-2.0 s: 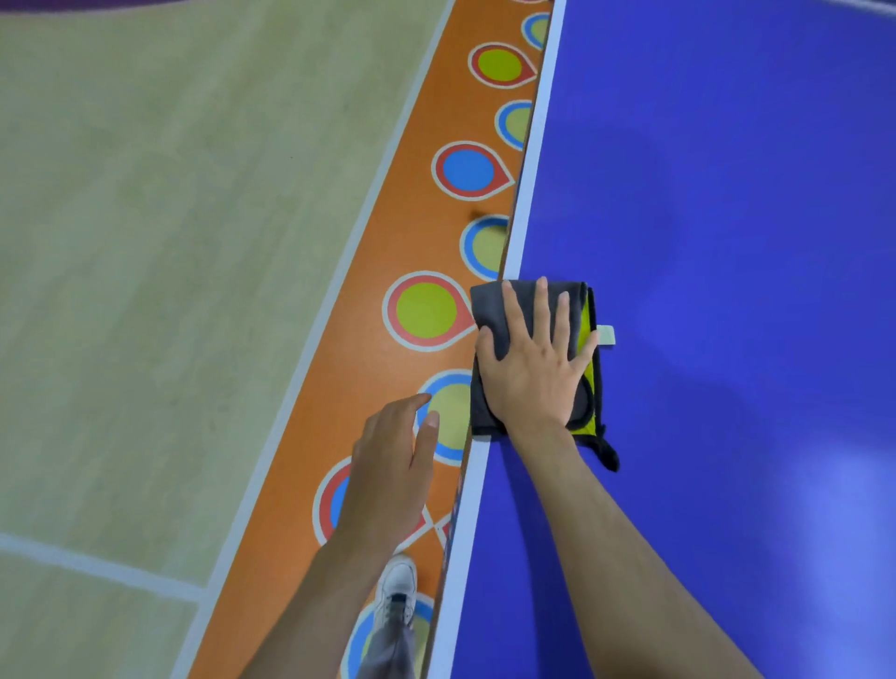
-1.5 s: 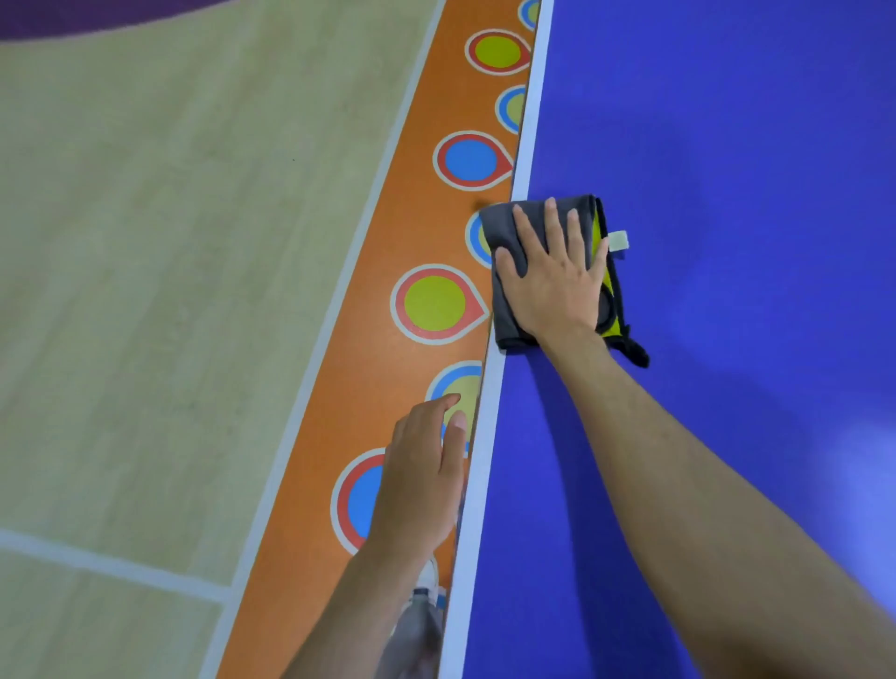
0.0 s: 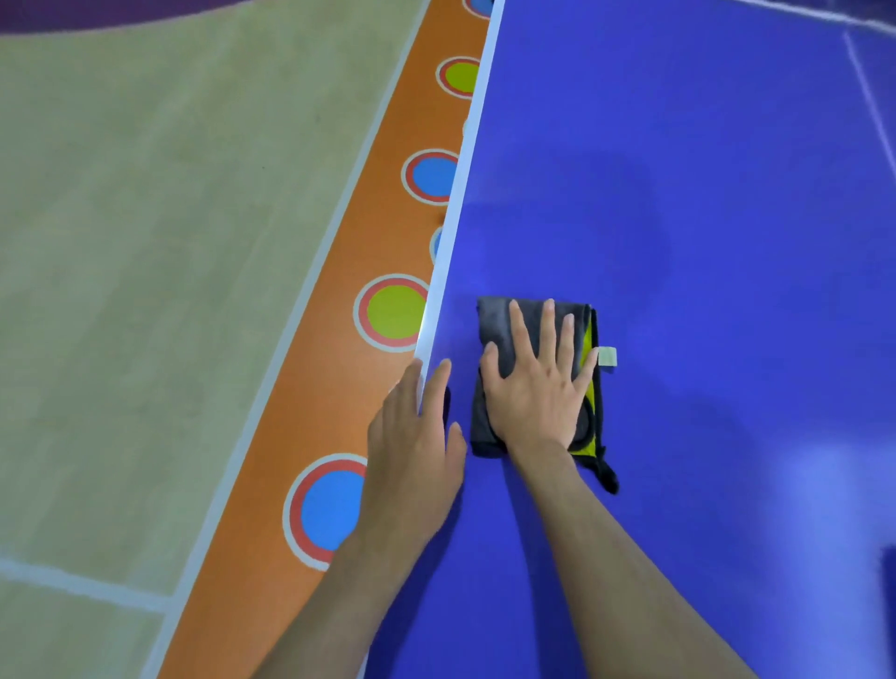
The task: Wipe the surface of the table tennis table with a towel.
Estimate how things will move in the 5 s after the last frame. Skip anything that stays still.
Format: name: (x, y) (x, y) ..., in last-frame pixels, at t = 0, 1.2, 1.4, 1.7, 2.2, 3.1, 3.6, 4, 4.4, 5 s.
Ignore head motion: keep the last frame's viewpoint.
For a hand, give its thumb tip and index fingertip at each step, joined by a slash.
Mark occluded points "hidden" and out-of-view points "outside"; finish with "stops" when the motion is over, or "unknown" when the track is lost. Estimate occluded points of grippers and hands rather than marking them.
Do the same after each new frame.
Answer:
gray and yellow towel: (538, 378) outside outside outside (640, 435) (656, 335) outside outside (702, 520) (723, 291)
left hand: (453, 421)/(439, 359) (486, 600)/(468, 536) (500, 667)/(484, 603) (512, 666)/(502, 616) (526, 483)/(530, 453) (557, 472)/(566, 444) (602, 667)/(600, 626) (629, 678)/(637, 644) (619, 517)/(625, 494) (626, 385)/(640, 375)
right hand: (494, 350)/(523, 306) (526, 647)/(555, 578) outside outside/(588, 608) (598, 403)/(623, 358) (619, 310)/(635, 272) (634, 656)/(655, 590) outside/(668, 664) (655, 489)/(678, 436) (691, 264)/(706, 231)

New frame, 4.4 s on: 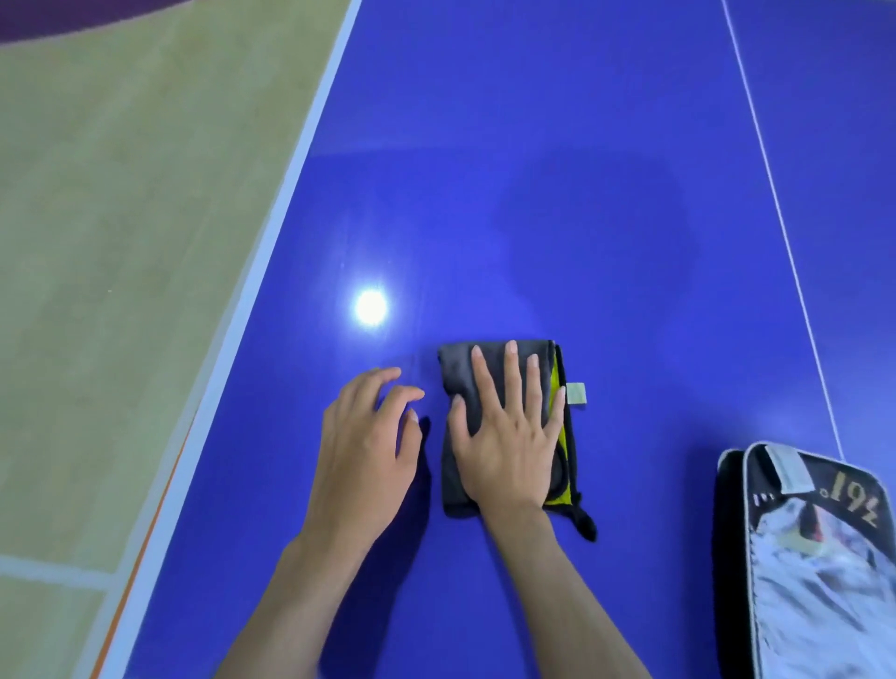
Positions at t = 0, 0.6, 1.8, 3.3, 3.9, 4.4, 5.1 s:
gray and yellow towel: (505, 427) (554, 223) (583, 625) (579, 646) stops
black table tennis paddle case: (819, 581) (819, 581) (819, 581) (819, 581) (784, 596) (805, 593) (392, 533)
left hand: (404, 420)/(414, 401) (438, 309)/(451, 298) (480, 644)/(502, 621) (775, 657)/(764, 615) (813, 614)/(790, 594) (838, 610)/(810, 620) (313, 567)/(313, 563)
right hand: (462, 401)/(485, 352) (522, 199)/(540, 168) (536, 596)/(563, 536) outside outside outside (477, 638)/(450, 572)

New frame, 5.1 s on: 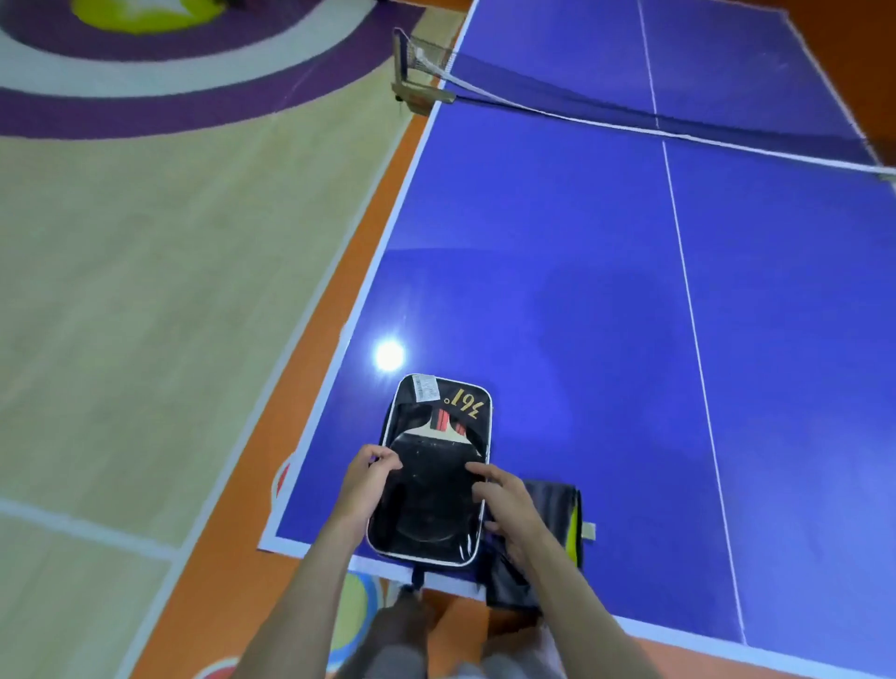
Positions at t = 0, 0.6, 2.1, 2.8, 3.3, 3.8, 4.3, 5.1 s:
gray and yellow towel: (533, 545) (533, 545) (533, 545) (541, 541) (560, 417) (585, 309) (592, 319) (585, 554)
black table tennis paddle case: (431, 469) (348, 480) (335, 462) stops
left hand: (398, 462)/(397, 462) (316, 474)/(316, 472) (406, 461)/(416, 446) (459, 449)/(473, 432) (495, 388)/(500, 367) (538, 371)/(531, 343) (538, 394)/(533, 365) (526, 505)/(526, 467)
right hand: (478, 499)/(466, 472) (367, 501)/(372, 479) (490, 516)/(494, 481) (510, 518)/(526, 490) (535, 398)/(551, 377) (559, 299)/(571, 279) (571, 308)/(576, 290) (556, 533)/(573, 502)

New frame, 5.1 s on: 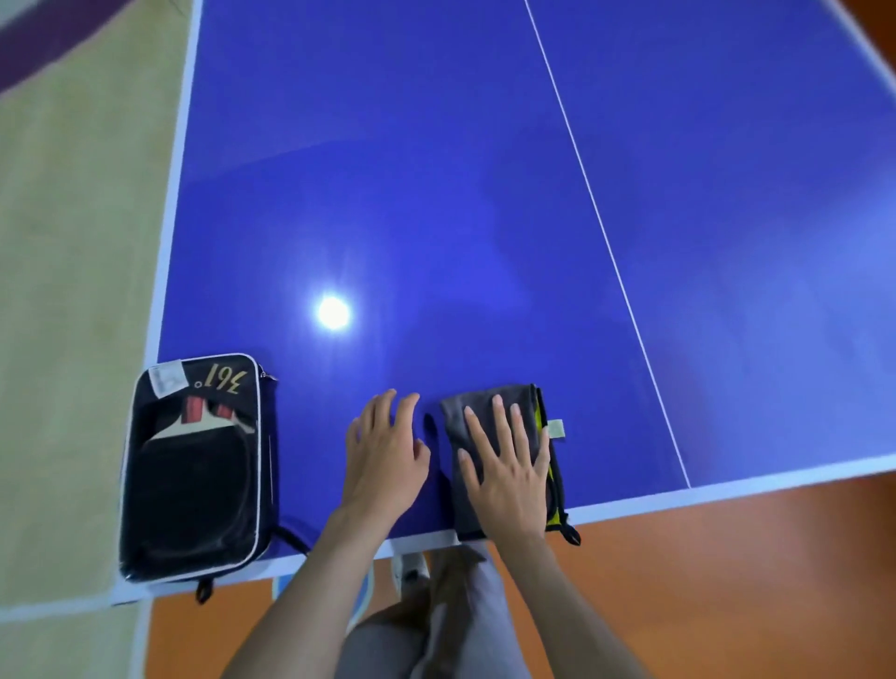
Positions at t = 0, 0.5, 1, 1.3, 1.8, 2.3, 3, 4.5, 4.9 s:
gray and yellow towel: (503, 462) (508, 428) (511, 242) (499, 165) (512, 181) (562, 363) (604, 453) (552, 169) (589, 303)
left hand: (418, 436)/(409, 393) (425, 406)/(417, 366) (447, 297)/(440, 267) (432, 263)/(426, 236) (439, 277)/(439, 248) (456, 372)/(463, 350) (504, 425)/(507, 405) (518, 270)/(501, 240) (528, 346)/(518, 311)
right hand: (467, 451)/(477, 411) (468, 417)/(487, 374) (484, 243)/(488, 210) (477, 164)/(479, 137) (490, 184)/(489, 155) (534, 362)/(534, 322) (561, 441)/(576, 395) (526, 169)/(528, 142) (571, 304)/(560, 274)

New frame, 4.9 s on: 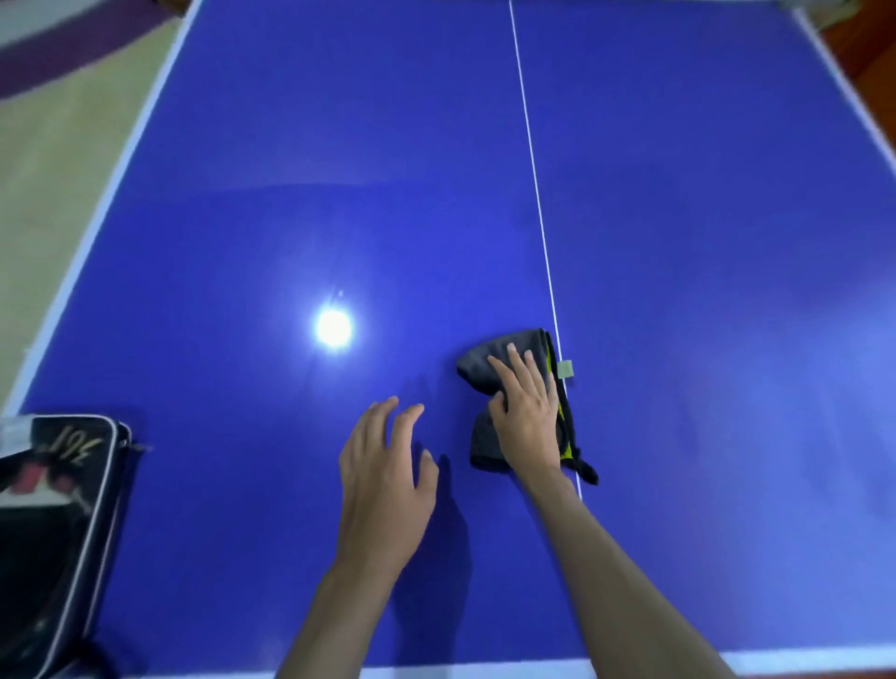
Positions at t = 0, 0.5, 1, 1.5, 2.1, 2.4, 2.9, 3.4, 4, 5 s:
gray and yellow towel: (519, 402) (550, 614) outside outside outside outside outside outside outside (333, 145)
left hand: (423, 456)/(418, 412) (390, 675)/(393, 624) outside outside outside outside outside outside outside (316, 89)/(336, 93)
right hand: (503, 397)/(495, 361) (542, 615)/(517, 565) outside outside outside outside outside outside (9, 123)/(5, 88) (335, 143)/(355, 128)

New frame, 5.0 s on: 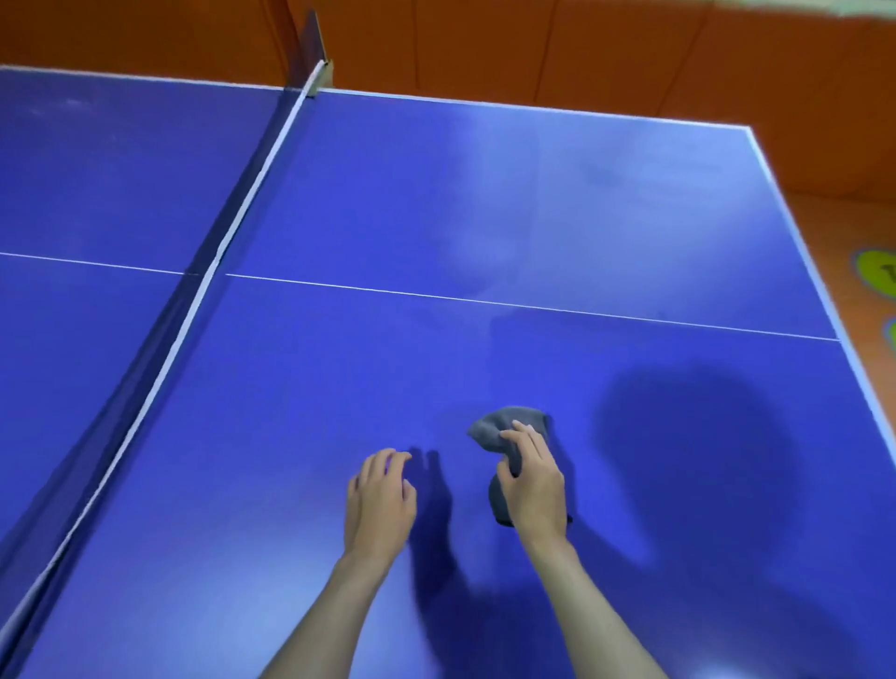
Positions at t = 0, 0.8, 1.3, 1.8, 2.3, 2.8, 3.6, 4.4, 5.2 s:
gray and yellow towel: (521, 465) (493, 327) (460, 410) (439, 422) (446, 336) (371, 468) (404, 319) (319, 478) (361, 320)
left hand: (400, 491)/(405, 467) (369, 415)/(369, 393) (371, 416)/(369, 395) (307, 412)/(307, 390) (307, 415)/(303, 392) (304, 416)/(299, 392) (279, 414)/(276, 389) (262, 409)/(255, 381) (242, 411)/(237, 383)
right hand: (510, 465)/(502, 439) (466, 316)/(480, 289) (432, 400)/(441, 367) (410, 414)/(417, 380) (422, 322)/(434, 297) (345, 454)/(360, 419) (382, 306)/(393, 281) (291, 467)/(305, 430) (337, 306)/(348, 282)

